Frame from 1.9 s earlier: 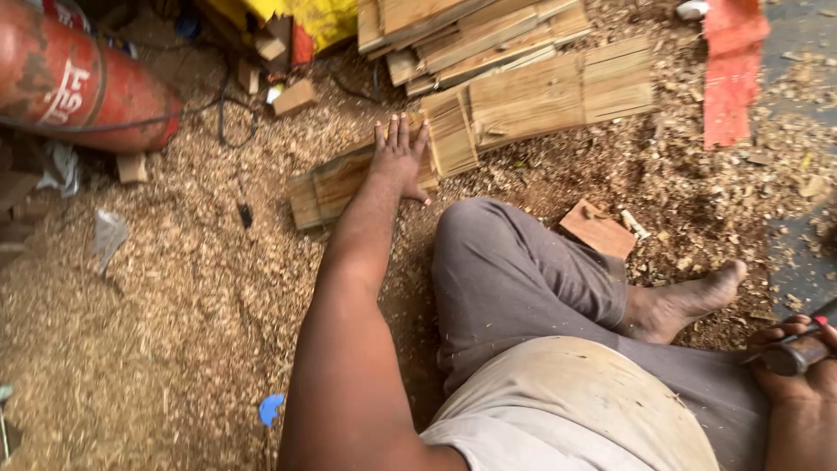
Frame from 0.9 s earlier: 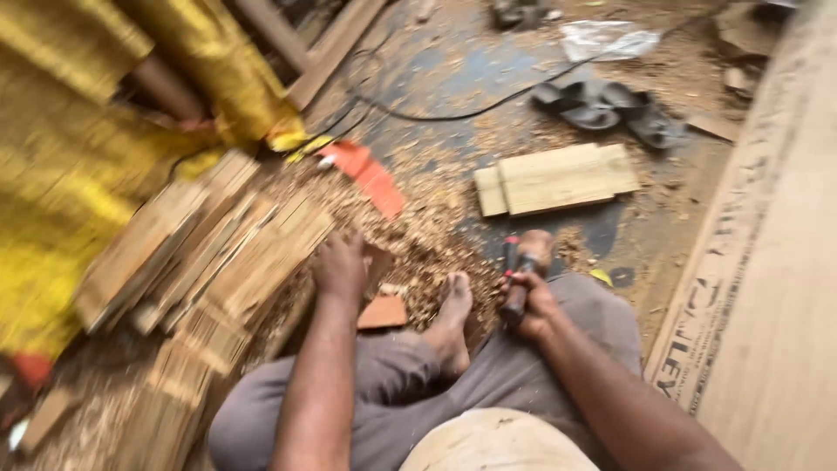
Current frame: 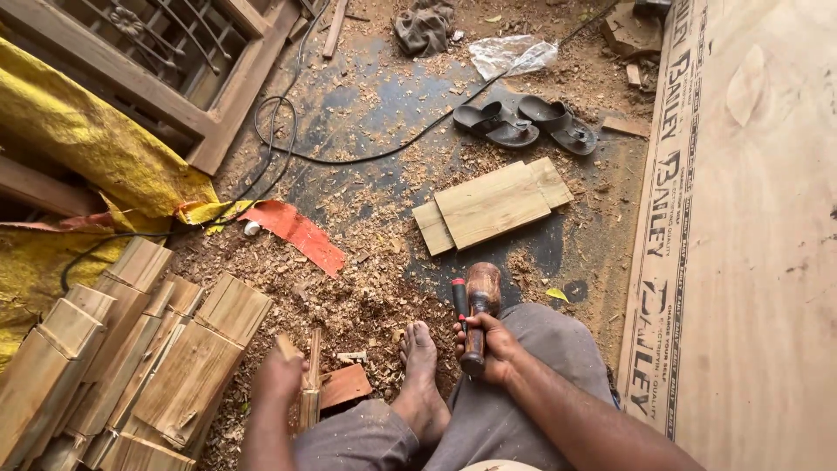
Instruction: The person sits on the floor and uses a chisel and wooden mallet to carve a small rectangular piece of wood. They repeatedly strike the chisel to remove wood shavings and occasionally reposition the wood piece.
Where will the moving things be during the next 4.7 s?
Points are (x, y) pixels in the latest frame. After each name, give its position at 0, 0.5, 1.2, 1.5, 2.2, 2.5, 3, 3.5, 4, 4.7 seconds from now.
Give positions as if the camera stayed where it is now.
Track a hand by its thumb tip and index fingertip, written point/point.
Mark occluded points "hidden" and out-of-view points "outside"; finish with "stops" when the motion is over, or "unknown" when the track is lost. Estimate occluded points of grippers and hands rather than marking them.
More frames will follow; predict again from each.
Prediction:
wooden mallet: (481, 304) (477, 304) (436, 309) (416, 314) (434, 316) (430, 315) (407, 312) (315, 361) (290, 394) (270, 393)
red and black handled chisel: (460, 306) (459, 303) (420, 334) (373, 357) (236, 396) (252, 386) (241, 387) (249, 386) (262, 384) (268, 383)
small notched wooden board: (311, 386) (315, 363) (298, 387) stops
left hand: (299, 350)/(292, 346) (318, 383)/(308, 385) (417, 347)/(413, 347) (361, 341)/(356, 330) (259, 375)/(249, 387) (278, 370)/(265, 382) (259, 367)/(256, 381) (270, 365)/(264, 377) (286, 364)/(277, 382) (285, 374)/(281, 375)
right hand: (467, 318)/(462, 320) (466, 317)/(460, 318) (444, 360)/(430, 356) (435, 366)/(428, 356) (441, 341)/(432, 343) (439, 340)/(432, 339) (426, 368)/(417, 347) (331, 414)/(319, 370) (300, 442)/(304, 411) (316, 414)/(323, 377)

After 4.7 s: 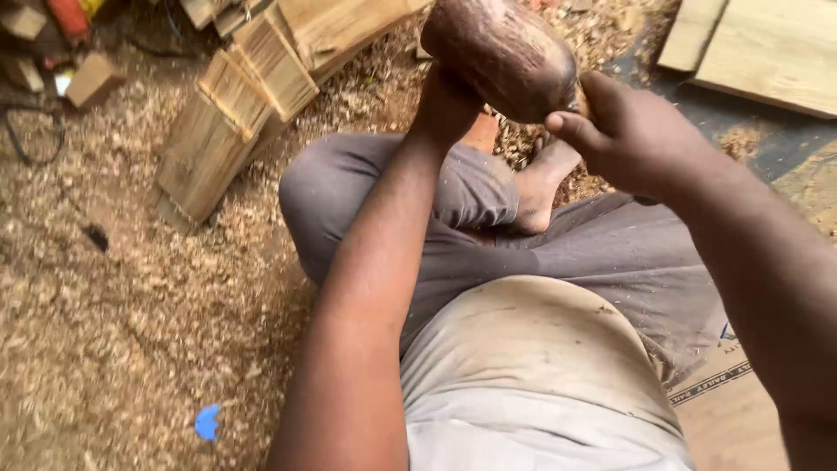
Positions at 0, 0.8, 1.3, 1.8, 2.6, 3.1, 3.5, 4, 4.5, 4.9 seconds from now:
wooden mallet: (517, 65) (600, 61) (584, 73) outside (518, 92) outside (578, 140) (662, 181) (687, 168) (593, 115)
red and black handled chisel: (469, 68) (468, 74) (420, 61) (432, 104) hidden hidden (444, 78) (492, 44) (508, 70) (499, 75)
left hand: (494, 71)/(488, 70) (496, 76)/(481, 85) (459, 41)/(448, 54) (468, 97)/(466, 91) (495, 81)/(488, 79) (498, 84)/(490, 83) (481, 66)/(473, 73) (513, 67)/(498, 22) (530, 98)/(519, 63) (530, 100)/(520, 74)
right hand: (550, 125)/(573, 98) (619, 117)/(609, 71) (612, 140)/(595, 132) (689, 121)/(640, 80) (553, 152)/(564, 111) (584, 137)/(578, 60) (619, 198)/(611, 181) (642, 231)/(648, 243) (685, 213)/(666, 210) (609, 164)/(609, 184)

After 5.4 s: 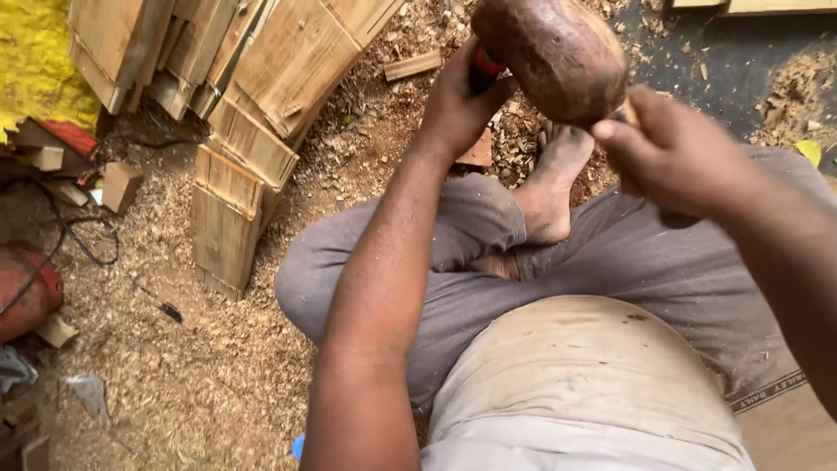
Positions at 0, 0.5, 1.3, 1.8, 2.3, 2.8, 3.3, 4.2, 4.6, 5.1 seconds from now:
wooden mallet: (565, 63) (750, 70) (635, 105) (480, 136) (720, 142) (705, 136) (677, 134) (724, 144) (720, 145) (757, 138)
red and black handled chisel: (485, 65) (482, 56) (410, 122) (411, 115) (412, 107) (435, 119) (427, 117) (445, 151) (453, 148) (442, 74)
small notched wooden board: outside outside outside outside outside (551, 143) (514, 141) (505, 150) (499, 155) (506, 164)
left hand: (518, 82)/(504, 39) (514, 74)/(494, 34) (447, 127)/(433, 120) (412, 106)/(409, 102) (454, 102)/(443, 85) (452, 136)/(441, 112) (432, 142)/(422, 122) (453, 168)/(436, 111) (455, 163)/(453, 129) (468, 80)/(451, 50)
right hand: (604, 132)/(612, 131) (769, 109)/(717, 132) (654, 173)/(630, 163) (539, 197)/(562, 164) (734, 212)/(754, 220) (694, 193)/(707, 215) (666, 184)/(674, 205) (710, 200)/(728, 218) (709, 207)/(721, 224) (742, 207)/(755, 226)

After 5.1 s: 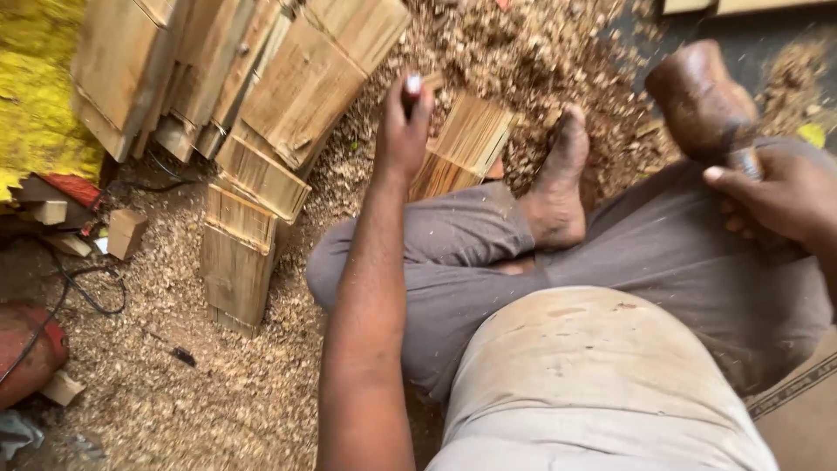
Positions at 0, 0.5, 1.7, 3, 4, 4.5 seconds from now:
wooden mallet: (710, 111) (746, 127) (667, 126) (558, 126) (649, 137) (620, 135)
red and black handled chisel: (412, 92) (470, 75) (482, 86) (493, 114) (508, 109) (527, 119)
left hand: (434, 93)/(418, 72) (494, 92)/(481, 62) (503, 103)/(487, 65) (523, 126)/(518, 86) (527, 126)/(520, 101) (542, 138)/(538, 110)
right hand: (711, 176)/(730, 193) (746, 198)/(750, 221) (631, 162)/(639, 141) (576, 181)/(584, 156) (627, 199)/(663, 135) (605, 197)/(640, 138)

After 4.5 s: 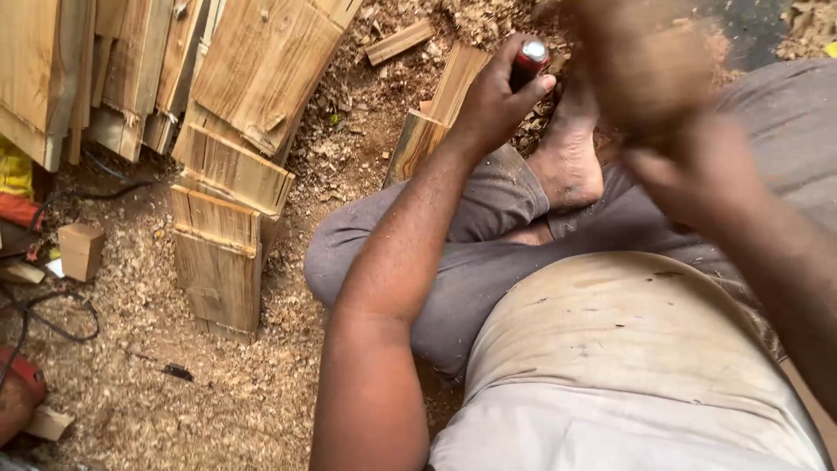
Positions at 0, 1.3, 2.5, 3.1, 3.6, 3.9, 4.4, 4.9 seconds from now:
wooden mallet: (643, 72) (737, 68) (534, 119) (664, 134) (694, 101) (698, 104) (603, 119) (660, 122)
red and black handled chisel: (528, 63) (398, 120) (434, 126) (360, 118) (427, 131) (397, 120) (439, 133) (370, 106)
left hand: (547, 84)/(539, 49) (436, 105)/(416, 115) (459, 122)/(453, 121) (389, 83)/(376, 78) (463, 133)/(455, 103) (431, 98)/(416, 77) (463, 136)/(460, 113) (395, 72)/(381, 67)
right hand: (627, 148)/(668, 74) (719, 135)/(737, 115) (570, 215)/(607, 96) (688, 201)/(720, 114) (704, 167)/(742, 103) (705, 167)/(749, 102) (620, 207)/(666, 97) (684, 189)/(716, 107)

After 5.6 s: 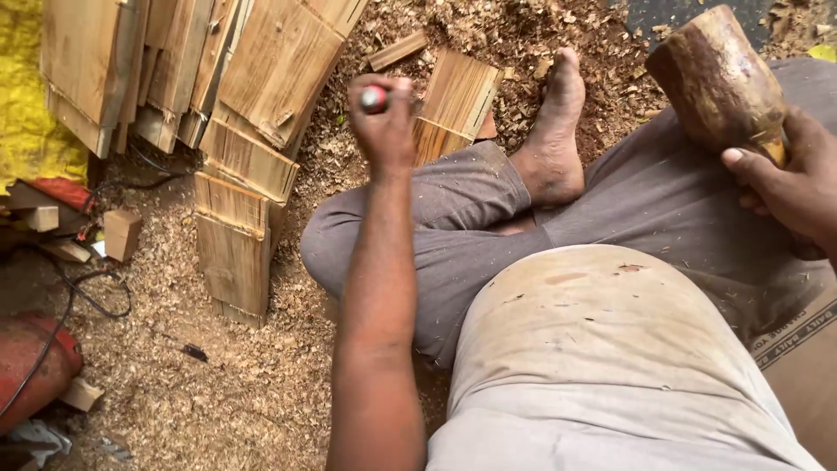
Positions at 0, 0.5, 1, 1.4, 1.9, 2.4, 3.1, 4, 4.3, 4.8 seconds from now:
wooden mallet: (726, 92) (724, 88) (726, 89) (724, 87) (722, 90) (714, 88) (685, 73) (684, 78) (685, 79) (684, 70)
red and black handled chisel: (377, 99) (423, 108) (396, 101) (355, 95) (381, 95) (444, 101) (410, 45) (428, 59) (432, 59) (449, 61)
small notched wooden board: (451, 110) (451, 110) (451, 110) (451, 110) (451, 110) (463, 95) (434, 55) (461, 79) (470, 84) (482, 60)
left hand: (407, 87)/(392, 87) (449, 99)/(435, 96) (417, 86)/(402, 87) (381, 80)/(368, 79) (405, 91)/(384, 77) (461, 112)/(438, 62) (418, 70)/(409, 58) (442, 85)/(429, 79) (447, 83)/(433, 60) (450, 98)/(430, 85)
right hand: (729, 153)/(746, 133) (728, 151)/(742, 128) (734, 149)/(748, 130) (732, 148)/(746, 128) (729, 149)/(743, 128) (718, 150)/(741, 124) (692, 136)/(729, 102) (694, 133)/(724, 112) (694, 135)/(721, 113) (698, 131)/(736, 97)

